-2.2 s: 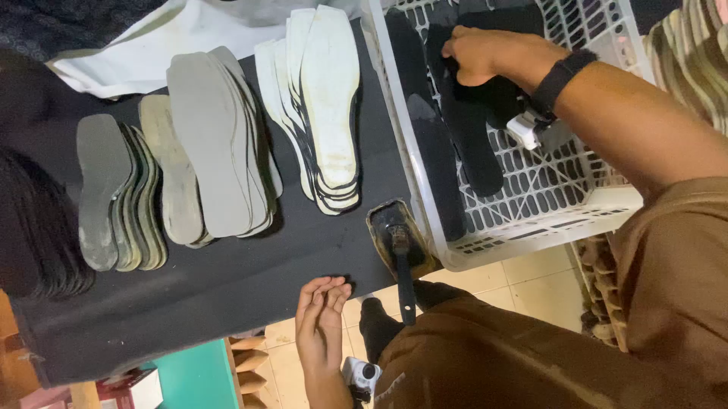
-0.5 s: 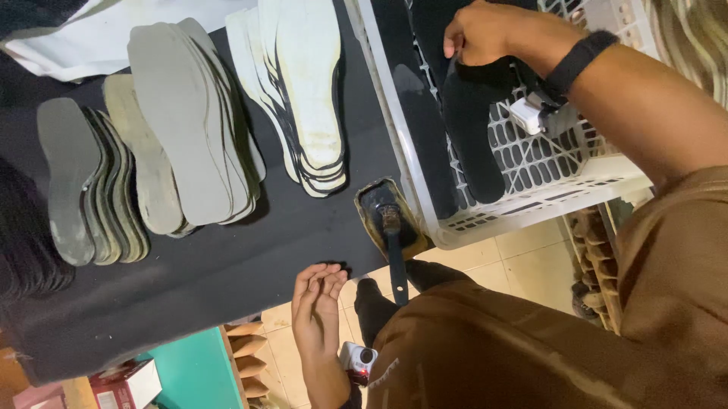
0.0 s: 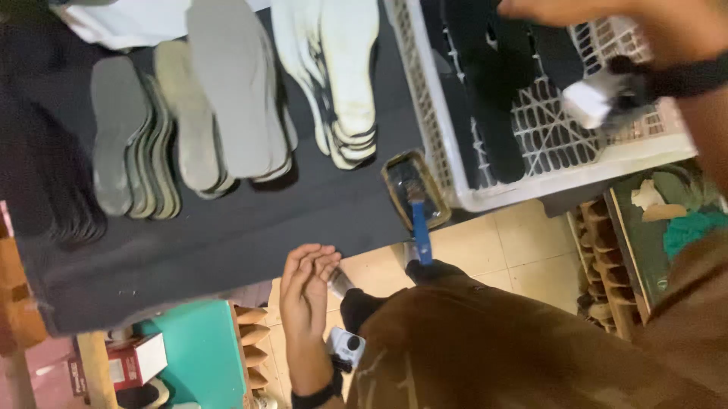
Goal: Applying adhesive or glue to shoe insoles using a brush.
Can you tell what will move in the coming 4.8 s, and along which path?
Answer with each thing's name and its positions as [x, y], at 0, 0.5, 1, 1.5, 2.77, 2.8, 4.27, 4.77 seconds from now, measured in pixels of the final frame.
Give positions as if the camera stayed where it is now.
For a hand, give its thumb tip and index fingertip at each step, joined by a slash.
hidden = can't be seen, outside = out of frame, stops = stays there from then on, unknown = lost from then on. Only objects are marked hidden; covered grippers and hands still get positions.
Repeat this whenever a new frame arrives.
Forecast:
black insole: [25, 170] [25, 170] [25, 170] [22, 179] [283, 295] [290, 294] hidden [345, 260]
blue-handled glue brush: [419, 222] [419, 222] [419, 222] [419, 222] [419, 222] [419, 222] hidden [443, 243]
left hand: [308, 262]/[315, 248] [143, 376]/[155, 357] outside outside [260, 299]/[277, 270] [270, 291]/[290, 266] unknown

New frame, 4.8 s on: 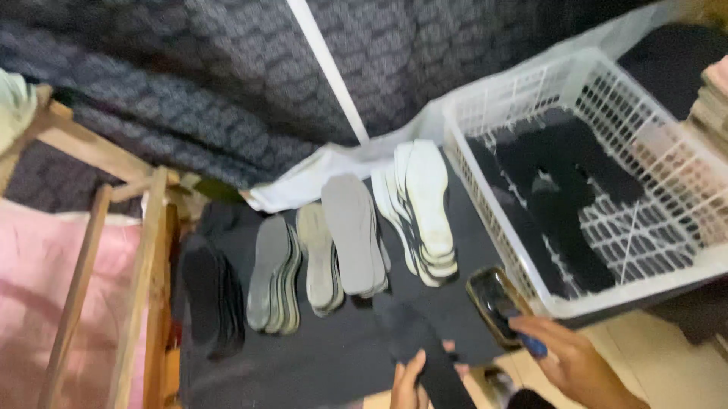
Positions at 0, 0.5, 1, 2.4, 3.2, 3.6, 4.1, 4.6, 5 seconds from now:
black insole: [419, 350] [479, 337] [509, 345] [491, 363] [486, 359] [478, 352] [484, 348] [474, 344] [486, 341]
blue-handled glue brush: [521, 329] [583, 327] [607, 340] outside [536, 388] outside [547, 348] [576, 397] [559, 330]
left hand: [418, 351]/[431, 340] [434, 332]/[497, 336] [453, 334]/[514, 326] [447, 336]/[498, 322] [442, 334]/[481, 312] [427, 330]/[473, 305] [437, 327]/[484, 311] [425, 325]/[471, 299] [436, 328]/[484, 310]
right hand: [533, 352]/[516, 323] [583, 348]/[579, 334] [606, 361]/[608, 350] outside outside/[542, 404] outside [557, 378]/[559, 367] outside/[573, 407] [565, 353]/[565, 341]

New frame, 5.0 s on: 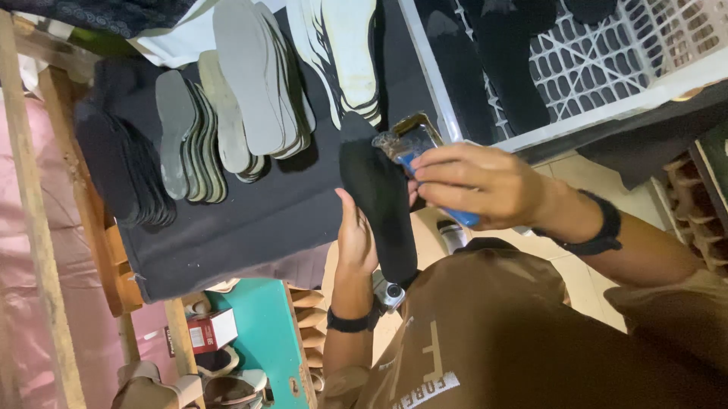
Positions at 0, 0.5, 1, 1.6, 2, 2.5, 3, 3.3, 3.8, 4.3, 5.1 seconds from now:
black insole: [380, 199] [363, 193] [388, 203] [368, 189] [381, 184] [353, 172] [392, 166] [372, 165] [366, 171] [339, 172] [347, 172]
blue-handled glue brush: [424, 177] [437, 242] [431, 174] [443, 239] [452, 201] [456, 269] [442, 193] [415, 246] [425, 240] [412, 286] [427, 274]
left hand: [336, 190]/[389, 171] [319, 185]/[369, 154] [346, 189]/[404, 172] [324, 181]/[370, 150] [344, 178]/[388, 147] [311, 177]/[352, 139] [360, 178]/[389, 156] [346, 173]/[382, 148] [338, 181]/[371, 153] [310, 184]/[339, 151] [317, 182]/[345, 149]
right hand: [431, 200]/[426, 187] [441, 259]/[435, 246] [433, 197]/[433, 182] [449, 259]/[442, 248] [455, 216]/[453, 206] [462, 286]/[456, 277] [441, 206]/[438, 193] [424, 265]/[418, 255] [433, 255]/[420, 244] [421, 297]/[417, 295] [438, 283]/[432, 282]

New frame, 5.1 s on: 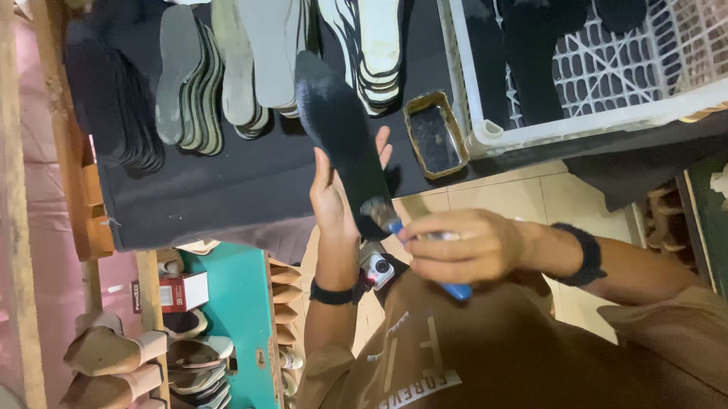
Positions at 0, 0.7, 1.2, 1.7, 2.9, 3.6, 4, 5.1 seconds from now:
black insole: [347, 142] [357, 145] [366, 142] [379, 144] [235, 163] [200, 166] [238, 180] [309, 187]
blue-handled glue brush: [415, 247] [428, 197] [460, 236] [452, 228] [379, 255] [354, 241] [474, 159] [446, 164]
left hand: [315, 147]/[349, 119] [326, 145]/[361, 120] [332, 141]/[360, 120] [347, 142]/[380, 120] [210, 177]/[221, 153] [177, 178]/[186, 153] [212, 178]/[237, 155] [287, 166]/[312, 155]
right hand: [424, 258]/[420, 253] [439, 216]/[440, 202] [473, 249]/[470, 236] [471, 246]/[470, 233] [325, 279]/[320, 269] [279, 254]/[281, 246] [403, 167]/[406, 159] [422, 196]/[429, 183]

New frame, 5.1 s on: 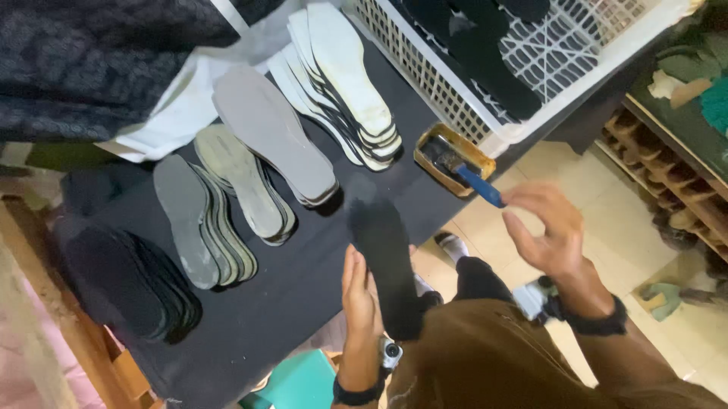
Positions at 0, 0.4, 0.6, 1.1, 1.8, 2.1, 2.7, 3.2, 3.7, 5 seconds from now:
black insole: [387, 259] [409, 245] [412, 251] [480, 212] [558, 31] [550, 33] outside [493, 28] [499, 58] [520, 51]
left hand: [357, 251]/[372, 229] [379, 241]/[391, 224] [378, 242]/[387, 223] [442, 217]/[448, 198] [420, 243]/[424, 230] [406, 256]/[411, 243] [408, 248]/[414, 237] [404, 249]/[409, 238] [399, 238]/[406, 229] [401, 242]/[407, 232]
right hand: [501, 210]/[504, 196] [450, 267]/[440, 250] [446, 269]/[439, 256] [503, 209]/[493, 211] [569, 13]/[564, 18] [562, 10]/[558, 10] outside [501, 12]/[503, 11] [513, 48]/[514, 49] [501, 10]/[501, 18]

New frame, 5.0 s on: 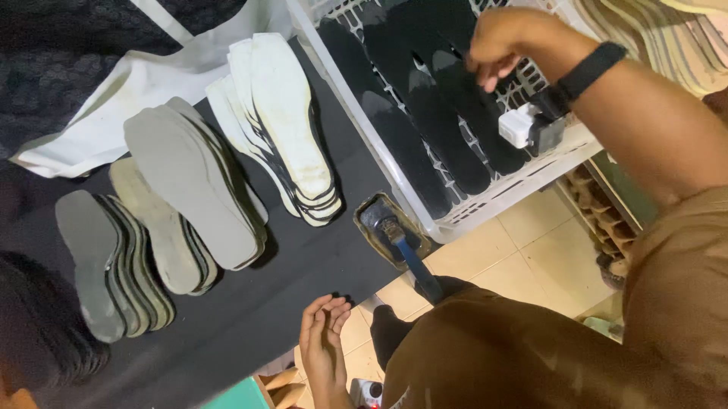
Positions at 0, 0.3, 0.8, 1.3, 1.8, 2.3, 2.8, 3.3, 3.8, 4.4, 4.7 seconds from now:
black insole: [17, 320] [17, 320] [17, 320] [17, 320] [17, 320] outside outside outside [155, 403] [285, 332] [332, 320]
left hand: [319, 311]/[329, 297] [310, 324]/[320, 309] [307, 348]/[313, 331] [239, 403]/[244, 383] outside outside outside outside outside [253, 377]/[270, 315] [312, 355]/[334, 302]
right hand: [480, 65]/[479, 73] [480, 11]/[469, 18] [607, 188]/[576, 156] [531, 287]/[511, 251] outside outside outside outside outside [404, 394]/[401, 363] [445, 327]/[439, 298]

